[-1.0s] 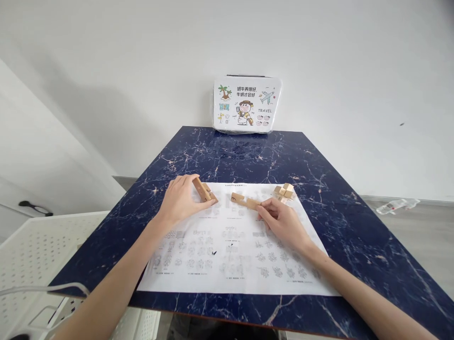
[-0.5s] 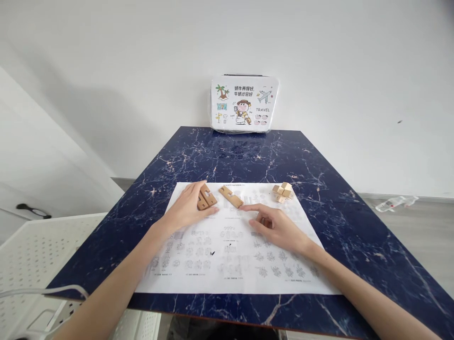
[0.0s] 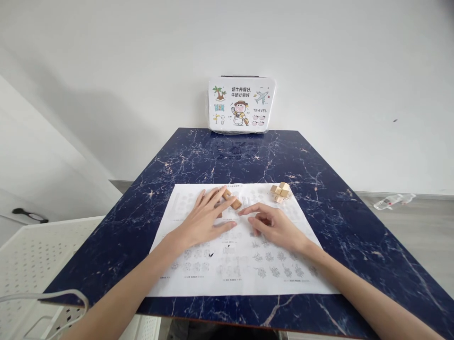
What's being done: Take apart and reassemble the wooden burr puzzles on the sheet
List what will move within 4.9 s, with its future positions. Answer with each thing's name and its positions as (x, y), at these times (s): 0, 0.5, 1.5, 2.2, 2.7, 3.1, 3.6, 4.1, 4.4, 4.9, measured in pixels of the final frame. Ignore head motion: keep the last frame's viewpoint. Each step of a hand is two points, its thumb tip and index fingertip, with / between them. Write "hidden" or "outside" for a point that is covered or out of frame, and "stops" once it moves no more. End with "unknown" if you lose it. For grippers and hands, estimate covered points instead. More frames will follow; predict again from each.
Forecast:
notched wooden slat: (232, 199) (222, 198) (198, 195) (196, 194) stops
slotted wooden slat with notch: (212, 202) (217, 207) hidden hidden (187, 199) stops
slotted wooden slat: (206, 207) (211, 213) hidden (174, 202) (178, 205) stops
assembled wooden burr puzzle: (281, 193) (281, 193) (280, 193) (277, 193) (240, 217) (238, 226) (238, 226) (238, 218) stops
left hand: (235, 223)/(238, 198) (229, 212)/(226, 203) (207, 199)/(196, 190) (218, 205)/(214, 193) (242, 240)/(238, 201) (246, 246)/(244, 215) (247, 247)/(244, 213) (245, 234)/(245, 203) (246, 236)/(243, 203) (249, 243)/(240, 203)
right hand: (249, 220)/(241, 216) (249, 219)/(245, 221) (290, 189)/(291, 187) (275, 190)/(286, 193) (250, 217)/(254, 220) (246, 227)/(253, 229) (247, 228)/(250, 229) (249, 226)/(248, 219) (248, 227)/(250, 222) (243, 228)/(251, 236)

